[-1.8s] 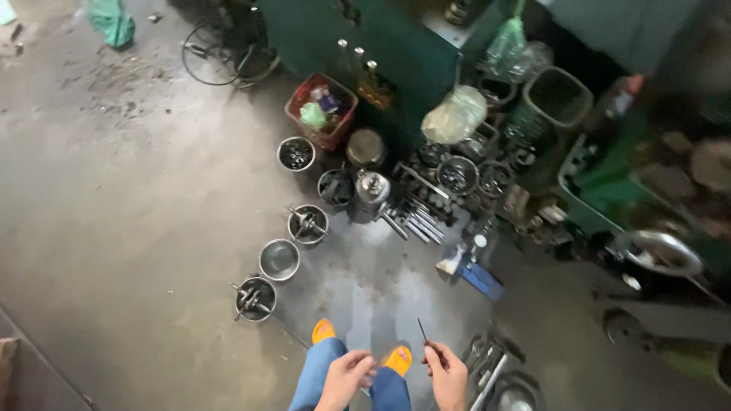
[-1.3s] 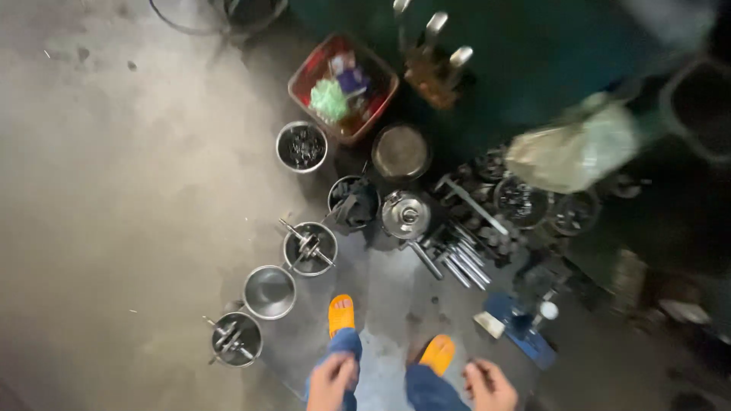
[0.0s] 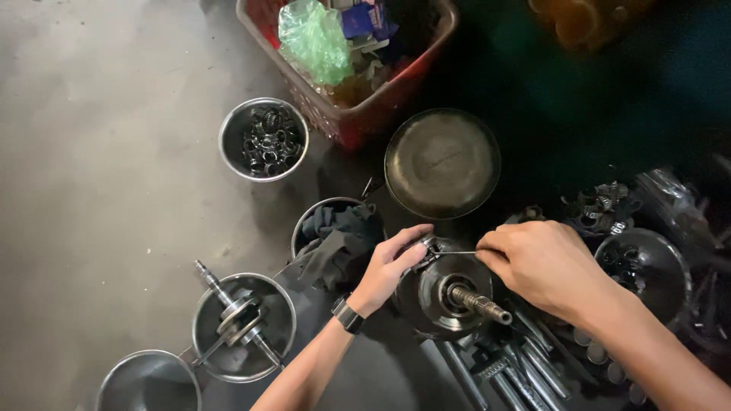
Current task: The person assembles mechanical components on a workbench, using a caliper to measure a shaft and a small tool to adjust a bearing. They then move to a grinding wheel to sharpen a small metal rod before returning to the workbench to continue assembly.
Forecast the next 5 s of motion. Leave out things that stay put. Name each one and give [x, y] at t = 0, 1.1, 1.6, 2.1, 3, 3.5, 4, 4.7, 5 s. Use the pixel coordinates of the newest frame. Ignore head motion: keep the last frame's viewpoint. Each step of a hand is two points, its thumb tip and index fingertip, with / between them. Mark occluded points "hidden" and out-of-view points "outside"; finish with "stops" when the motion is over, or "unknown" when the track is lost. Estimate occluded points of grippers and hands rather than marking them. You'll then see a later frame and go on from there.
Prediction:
left hand: [423, 248]/[432, 229] [426, 249]/[430, 227] [428, 251]/[433, 228] [428, 250]/[433, 227] [427, 251]/[425, 221] [427, 253]/[424, 220] [426, 258]/[430, 226] [427, 273]/[432, 231] [427, 271]/[431, 230]

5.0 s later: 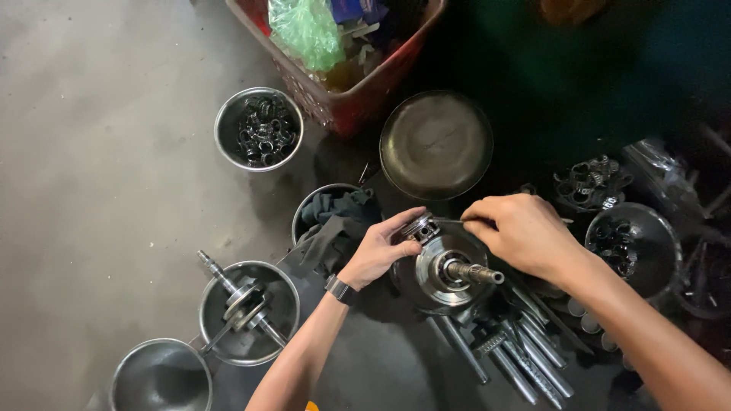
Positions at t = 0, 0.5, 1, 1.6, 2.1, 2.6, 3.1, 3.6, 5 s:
thin metal pick tool: [452, 220] hidden hidden outside outside hidden hidden hidden [437, 369]
steel crankshaft with connecting rod and piston: [449, 268] [451, 264] [454, 264] outside outside [433, 400] [459, 282] [444, 277] [442, 277]
left hand: [422, 248]/[425, 208] [435, 257]/[444, 220] [485, 286]/[458, 248] outside/[365, 343] [382, 309]/[417, 324] [435, 359]/[449, 336] [477, 274]/[484, 254] [468, 307]/[458, 257] [389, 325]/[407, 323]
right hand: [470, 227]/[467, 217] [476, 217]/[483, 240] [474, 223]/[482, 241] outside/[535, 407] outside outside [469, 373]/[512, 352] [426, 371]/[471, 352] [460, 387]/[456, 367]

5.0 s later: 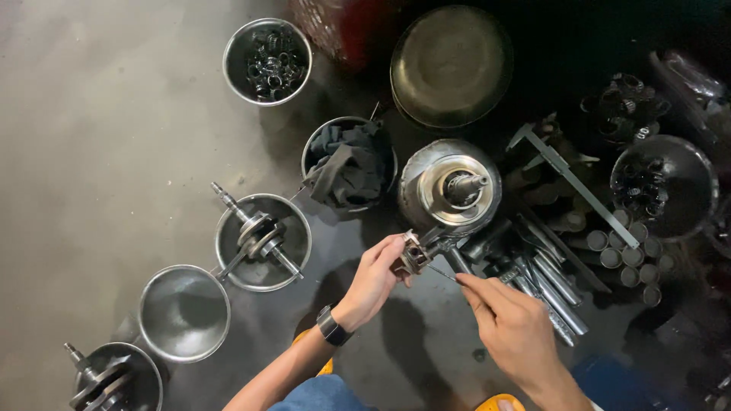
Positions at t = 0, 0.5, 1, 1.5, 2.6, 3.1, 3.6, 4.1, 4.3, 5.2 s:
thin metal pick tool: [444, 274] [441, 266] [435, 262] [435, 263] [440, 270] [421, 257] [419, 255] [438, 274] [439, 282] [427, 280]
left hand: [398, 241]/[416, 241] [405, 244]/[422, 241] [405, 246]/[422, 244] [401, 248]/[418, 246] [407, 259]/[425, 250] [392, 251]/[409, 241] [391, 249]/[408, 240] [392, 251]/[410, 241] [388, 247]/[406, 238] [380, 237]/[397, 233]
right hand: [467, 290]/[464, 272] [468, 296]/[463, 283] [469, 297]/[457, 279] [468, 293]/[452, 273] [473, 308]/[466, 288] [451, 294]/[440, 272] [444, 272]/[433, 262] [456, 295]/[448, 272] [458, 304]/[443, 271] [479, 310]/[457, 271]

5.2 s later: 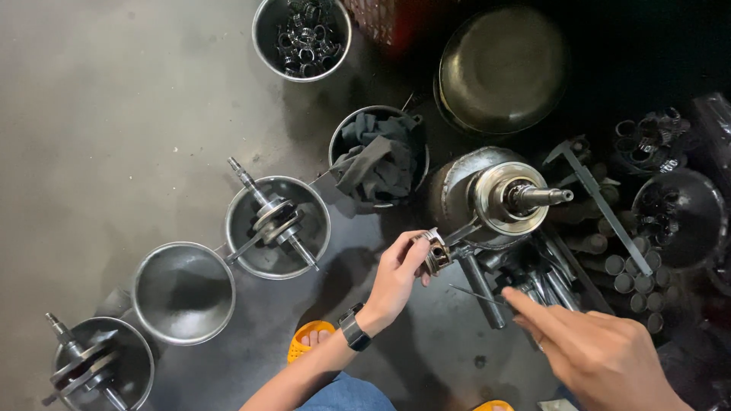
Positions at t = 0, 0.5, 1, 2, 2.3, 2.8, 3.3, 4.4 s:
thin metal pick tool: [475, 295] [471, 267] [469, 265] [463, 265] [467, 264] [468, 265] [469, 266] [468, 272]
right hand: [528, 332]/[513, 290] [515, 309]/[496, 270] [509, 304]/[496, 273] [516, 323]/[489, 278] [516, 313]/[493, 278] [513, 304]/[490, 276] [513, 305]/[490, 275] [504, 307]/[488, 282]

